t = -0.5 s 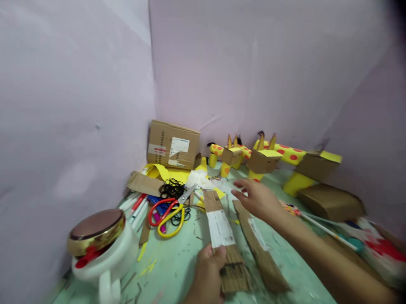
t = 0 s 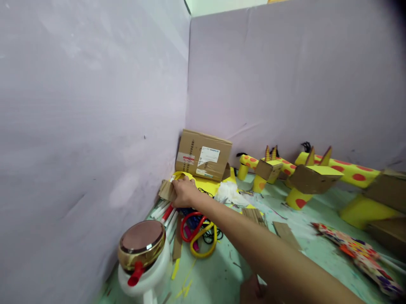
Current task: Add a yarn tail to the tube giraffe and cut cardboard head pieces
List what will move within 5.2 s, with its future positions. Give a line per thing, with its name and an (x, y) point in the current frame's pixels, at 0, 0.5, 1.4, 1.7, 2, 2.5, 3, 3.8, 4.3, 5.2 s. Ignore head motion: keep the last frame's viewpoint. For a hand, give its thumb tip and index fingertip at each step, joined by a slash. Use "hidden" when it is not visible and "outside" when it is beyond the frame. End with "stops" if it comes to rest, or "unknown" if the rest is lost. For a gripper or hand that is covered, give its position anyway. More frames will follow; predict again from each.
cardboard strip with wide white label: (274, 267) (273, 261) (317, 298) outside outside hidden hidden hidden hidden outside
ragged corrugated cardboard strip: (169, 191) (233, 178) outside outside outside outside outside outside outside hidden
right hand: (173, 206)/(170, 189) (258, 139)/(233, 134) (353, 290)/(325, 275) (351, 285)/(326, 271) (358, 289)/(328, 270) outside/(327, 288) outside outside outside outside

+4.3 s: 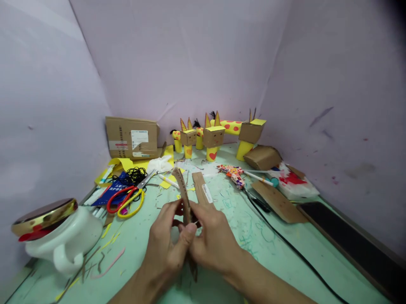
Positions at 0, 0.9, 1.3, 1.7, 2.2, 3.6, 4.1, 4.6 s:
cardboard strip with wide white label: hidden (187, 226) (196, 227) (194, 224) (197, 221) (196, 230) (202, 219) (207, 210)
ragged corrugated cardboard strip: (186, 215) (176, 275) (184, 284) (185, 278) (188, 274) (191, 296) (195, 275) (197, 259)
left hand: (192, 222)/(190, 202) (189, 218)/(192, 214) (205, 233)/(206, 222) (203, 230)/(202, 226) (205, 230)/(204, 223) (209, 235)/(201, 232) (155, 196)/(154, 194) (142, 206)/(145, 195)
right hand: (185, 225)/(177, 214) (200, 189)/(201, 201) (211, 181)/(211, 189) (200, 192)/(198, 181) (202, 196)/(200, 184) (198, 202)/(196, 191) (206, 193)/(204, 181) (212, 187)/(211, 178)

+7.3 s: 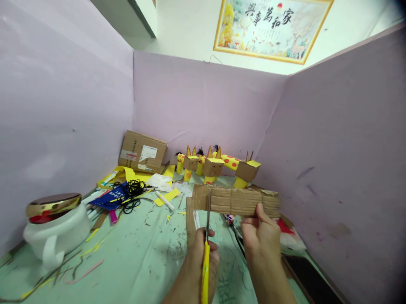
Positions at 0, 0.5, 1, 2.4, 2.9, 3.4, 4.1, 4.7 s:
cardboard strip with wide white label: (244, 202) (242, 203) (239, 204) (202, 226) (199, 219) (197, 225) (191, 227) (190, 227)
red and yellow scissors: (207, 245) (204, 250) (197, 241) (155, 213) hidden hidden (166, 225) (165, 225)
left hand: (215, 236)/(213, 237) (214, 248)/(211, 243) (212, 246)/(207, 233) (167, 210)/(168, 206) unknown
right hand: (257, 202)/(262, 196) (255, 201)/(263, 197) (251, 201)/(257, 196) (210, 205)/(213, 198) (207, 204)/(205, 199) (204, 206)/(206, 200) (201, 206)/(200, 204) (192, 222)/(200, 203)

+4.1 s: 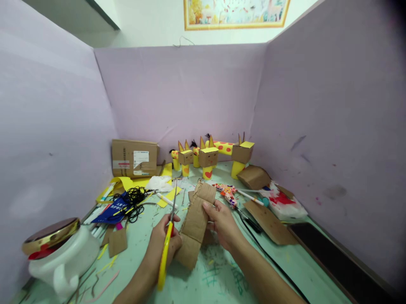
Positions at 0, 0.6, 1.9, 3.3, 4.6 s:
cardboard strip with wide white label: (195, 223) (194, 224) (226, 191) (227, 192) (217, 198)
red and yellow scissors: (170, 228) (169, 229) (181, 238) (178, 240) (173, 238)
left hand: (182, 238)/(178, 222) (182, 238)/(178, 222) (183, 246)/(190, 219) (179, 244)/(191, 232) (172, 239)/(185, 225)
right hand: (201, 202)/(201, 199) (195, 219)/(201, 198) (227, 194)/(237, 172) (227, 194)/(240, 175) (213, 204)/(228, 190)

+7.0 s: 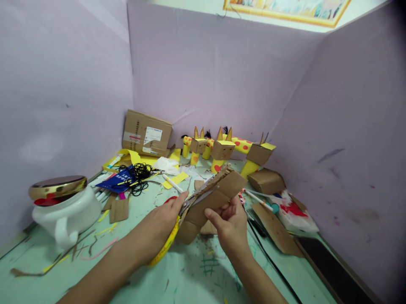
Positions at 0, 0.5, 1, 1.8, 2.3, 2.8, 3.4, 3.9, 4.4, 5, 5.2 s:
cardboard strip with wide white label: (211, 203) (211, 202) (217, 195) (210, 202) (206, 206) (202, 206) (194, 224) (187, 243) (178, 216) (192, 188) (195, 191)
red and yellow scissors: (179, 221) (180, 222) (183, 220) (185, 221) (184, 220) (185, 218) (160, 194) (157, 191) (135, 183) (143, 185) (149, 189)
right hand: (204, 208)/(218, 190) (205, 206)/(217, 189) (209, 203)/(220, 190) (201, 211)/(211, 193) (198, 213)/(206, 193) (195, 216)/(203, 196) (195, 221)/(199, 198) (187, 243)/(177, 215) (186, 244)/(187, 243) (221, 195)/(221, 186) (225, 193)/(227, 182)

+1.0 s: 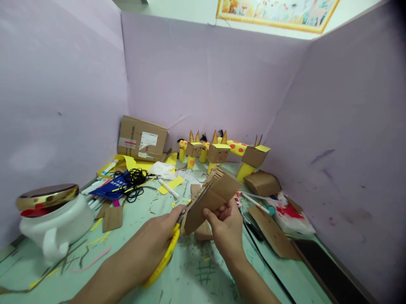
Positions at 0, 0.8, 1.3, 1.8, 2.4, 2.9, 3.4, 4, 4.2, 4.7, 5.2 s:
cardboard strip with wide white label: (211, 200) (205, 207) (200, 212) (196, 212) (187, 230) (180, 252) (172, 223) (186, 194) (189, 196) (203, 191) (217, 201)
red and yellow scissors: (177, 227) (180, 227) (179, 227) (179, 225) (153, 201) (150, 198) (128, 191) (137, 192) (143, 196) (154, 197) (160, 205)
left hand: (178, 230)/(190, 212) (170, 237)/(179, 204) (179, 224)/(180, 212) (178, 221)/(177, 222) (169, 197)/(164, 199) (172, 200)/(161, 187) (152, 186)/(138, 180) (156, 196)/(148, 181) (161, 202)/(153, 185) (175, 201)/(163, 186) (182, 204)/(172, 195)
right hand: (203, 209)/(214, 195) (195, 217)/(205, 198) (192, 219)/(200, 199) (189, 222)/(197, 201) (189, 228)/(193, 204) (181, 252)/(171, 222) (179, 252)/(181, 251) (215, 200)/(215, 191) (219, 198)/(221, 186) (227, 199)/(224, 187) (199, 209)/(199, 200)

